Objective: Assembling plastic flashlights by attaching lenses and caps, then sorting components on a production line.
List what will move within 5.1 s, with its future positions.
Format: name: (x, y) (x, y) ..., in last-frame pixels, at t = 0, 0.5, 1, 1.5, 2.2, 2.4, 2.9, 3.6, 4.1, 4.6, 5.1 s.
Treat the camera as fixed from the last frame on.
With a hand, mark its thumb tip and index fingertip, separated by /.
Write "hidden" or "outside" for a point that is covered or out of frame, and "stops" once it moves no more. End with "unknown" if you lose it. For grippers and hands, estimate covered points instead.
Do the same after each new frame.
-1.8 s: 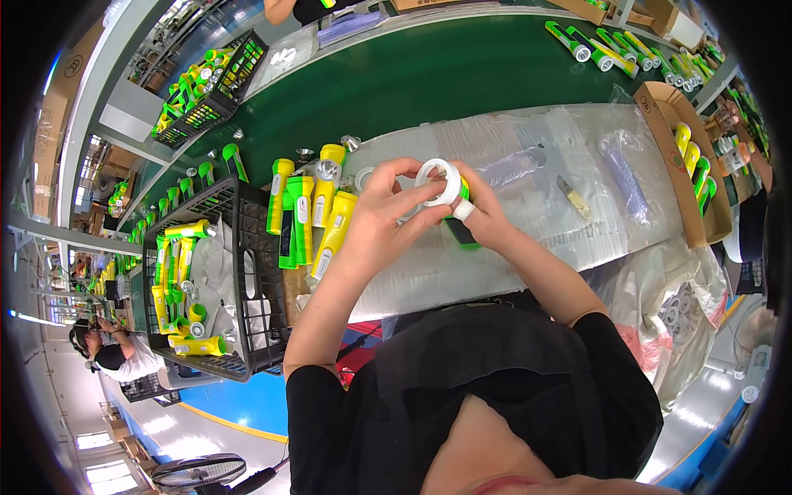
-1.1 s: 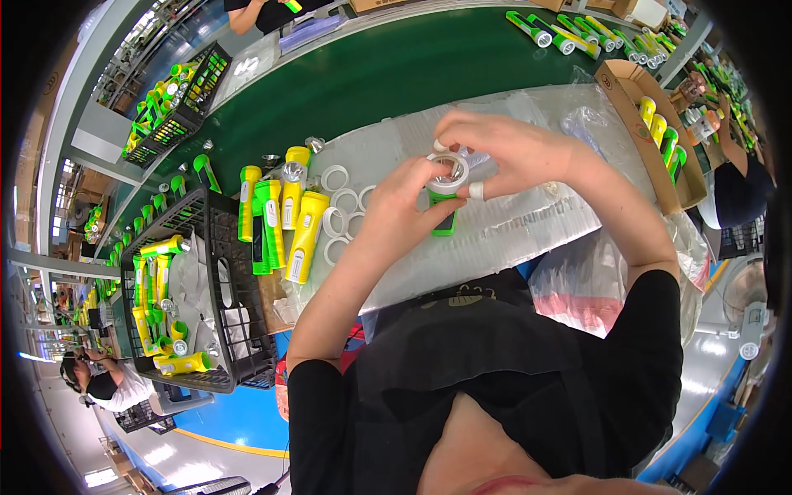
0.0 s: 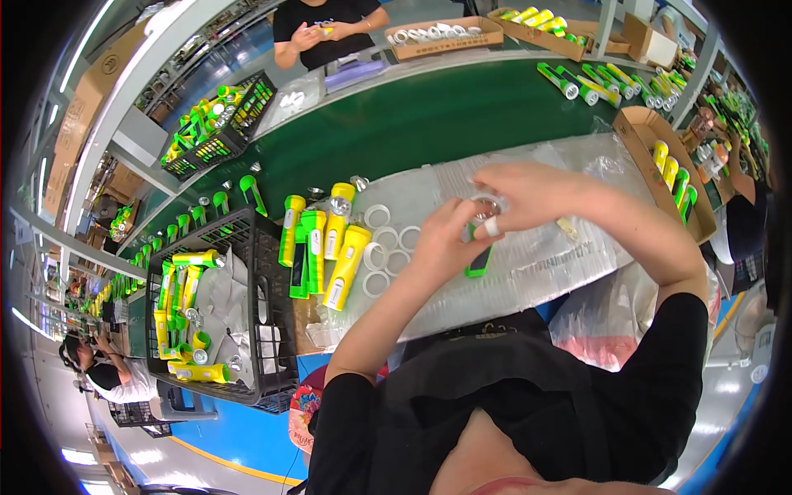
green and yellow flashlight: (479, 251) (475, 241) (472, 254) (526, 259) (468, 224) (470, 233) (480, 230) (523, 251) (713, 205) (689, 217) (689, 217)
green and yellow flashlight: (346, 266) (346, 266) (346, 266) (346, 266) (346, 266) (346, 266) (346, 266) (346, 266) (346, 266) (343, 245) (438, 262)
white plastic ring cap: (485, 208) (475, 202) (454, 226) (494, 223) (440, 205) (442, 192) (464, 186) (475, 218) hidden hidden hidden
left hand: (496, 235)/(484, 209) (484, 225)/(476, 201) (473, 223)/(460, 205) (484, 210)/(502, 206) (447, 193)/(460, 185) (398, 174)/(450, 156) (410, 178)/(450, 163) (479, 202)/(484, 179) (369, 224)/(359, 206) (349, 266)/(334, 239) (375, 229)/(405, 223)
right hand: (484, 228)/(495, 194) (470, 221)/(483, 187) (453, 288)/(456, 277) (513, 262)/(479, 284) (456, 263)/(459, 249) (488, 230)/(455, 261) (500, 214)/(453, 240) (498, 251)/(470, 272) (700, 211)/(700, 215) (516, 185)/(502, 178) (430, 258)/(422, 233)

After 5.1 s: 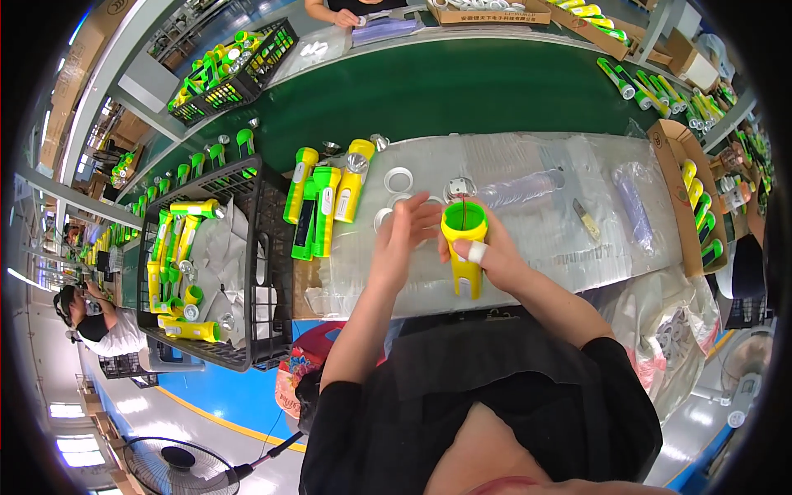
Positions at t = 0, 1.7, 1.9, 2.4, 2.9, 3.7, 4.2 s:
green and yellow flashlight: (465, 247) (500, 264) (498, 270) (485, 236) (476, 217) (493, 227) (505, 231)
white plastic ring cap: (398, 181) (398, 181) (398, 181) (398, 181) (412, 154) (469, 201) (511, 202)
left hand: (396, 199)/(427, 194) (478, 244)/(490, 213) (474, 248)/(489, 222) (438, 202)/(437, 171) (418, 167)/(411, 147) (476, 235)/(480, 199) (514, 228)/(507, 199)
right hand: (455, 240)/(448, 210) (486, 242)/(476, 220) (478, 250)/(467, 224) (475, 231)/(465, 202) (460, 220)/(458, 191) (482, 219)/(477, 175) (530, 218)/(512, 192)

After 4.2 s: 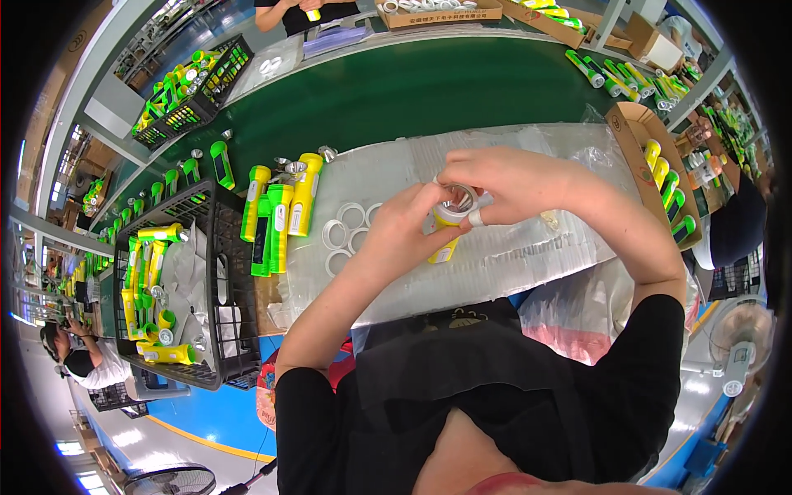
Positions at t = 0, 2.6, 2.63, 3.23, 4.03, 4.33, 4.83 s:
green and yellow flashlight: (448, 233) (684, 211) (678, 198) hidden hidden hidden hidden
green and yellow flashlight: (280, 226) (280, 226) (280, 226) (278, 202) (418, 271) (437, 273) (470, 260)
left hand: (461, 228)/(450, 199) (299, 220)/(275, 197) (304, 221)/(279, 197) (293, 215)/(266, 189) (385, 221)/(399, 213) (419, 253)/(440, 223) (419, 219)/(410, 187)
right hand: (476, 216)/(454, 191) (680, 199)/(689, 200) (676, 193)/(687, 189) (356, 223)/(351, 206) (402, 268)/(394, 240) (418, 248)/(409, 231) (473, 221)/(450, 212)

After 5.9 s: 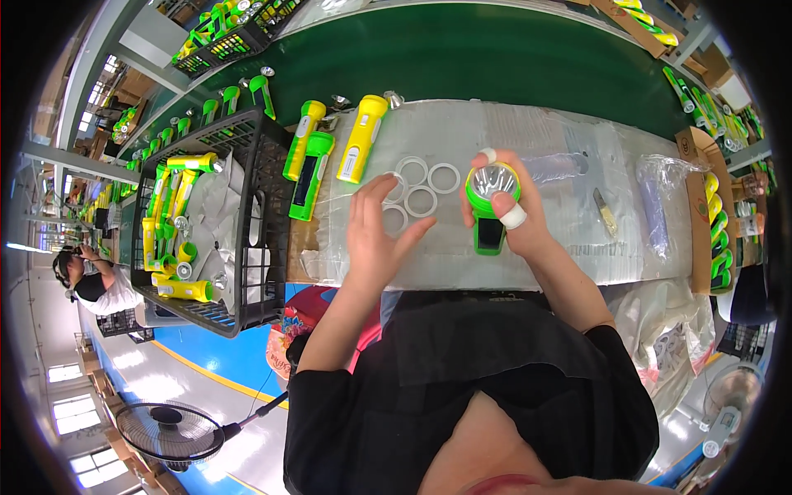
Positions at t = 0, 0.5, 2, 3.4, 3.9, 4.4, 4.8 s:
green and yellow flashlight: (491, 210) (478, 206) (501, 229) (492, 210) (500, 252) (512, 232) (667, 206)
white plastic ring cap: (391, 220) (432, 192) (508, 171) (475, 178) (485, 216) (491, 209) (666, 159)
left hand: (425, 218)/(395, 176) (447, 227)/(432, 196) (514, 204)/(511, 174) (503, 195)/(480, 145) (504, 226)/(518, 181) (514, 225)/(523, 170) (474, 156)/(460, 105)
right hand: (495, 193)/(476, 159) (457, 194)/(453, 162) (508, 189)/(538, 156) (455, 222)/(472, 200) (463, 279)/(464, 258) (470, 240)/(482, 196) (640, 190)/(627, 175)

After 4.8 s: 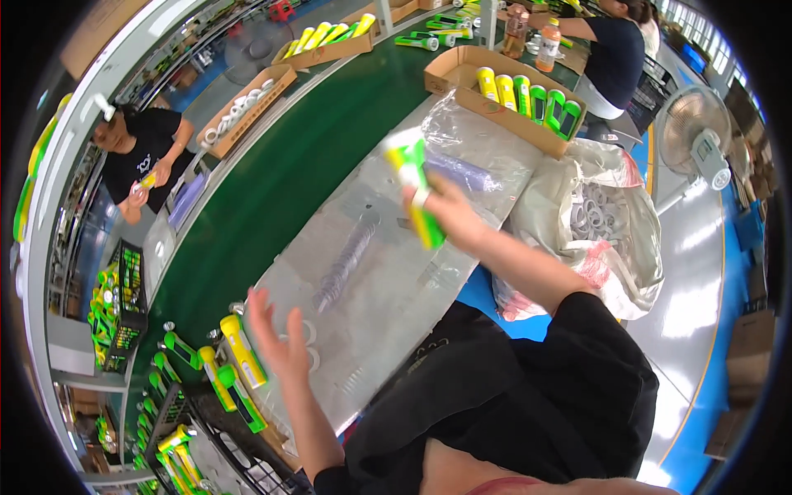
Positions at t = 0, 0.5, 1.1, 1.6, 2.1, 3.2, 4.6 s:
green and yellow flashlight: (416, 189) (524, 87) (525, 106) stops
green and yellow flashlight: (244, 350) (237, 358) (313, 341) (361, 378) (366, 368) (388, 328) (339, 326)
left hand: (295, 309)/(256, 290) (254, 376)/(228, 363) (341, 370)/(291, 358) (277, 343)/(310, 323) (327, 380)/(330, 345) (335, 309)/(308, 293) (312, 331)/(291, 308)
right hand: (407, 191)/(402, 182) (500, 85)/(511, 71) (281, 336)/(281, 332) (338, 388)/(332, 378) (338, 375)/(321, 356) (355, 302)/(342, 303) (327, 334)/(308, 316)

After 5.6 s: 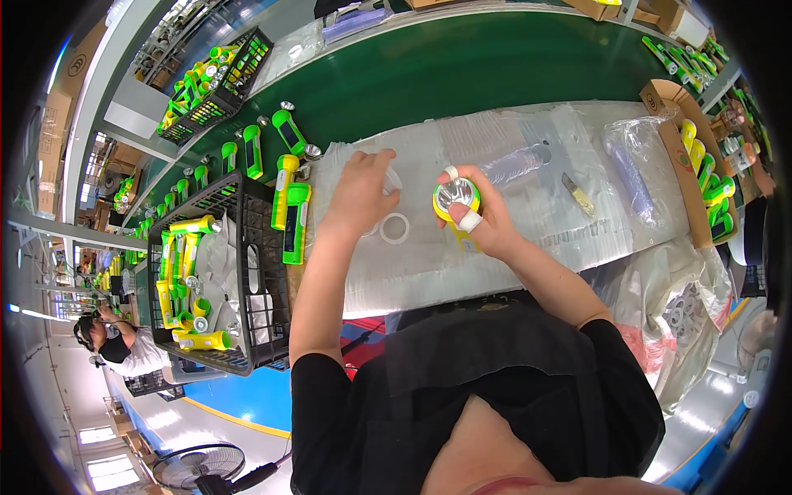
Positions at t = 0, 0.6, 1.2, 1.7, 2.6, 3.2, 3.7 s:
green and yellow flashlight: (459, 210) (455, 210) (452, 222) (457, 206) (475, 223) (479, 226) (474, 209)
white plastic ring cap: (390, 181) (410, 168) (480, 166) (435, 191) (480, 189) (488, 183) (468, 184)
left hand: (392, 186)/(392, 154) (416, 182)/(415, 144) (485, 196)/(466, 180) (446, 225)/(436, 198) (488, 221)/(473, 191) (493, 210)/(477, 187) (477, 206)/(457, 183)
right hand: (448, 209)/(441, 182) (443, 214)/(439, 183) (427, 238)/(423, 195) (436, 207)/(433, 174) (501, 207)/(489, 183) (481, 203)/(489, 165) (448, 232)/(462, 195)

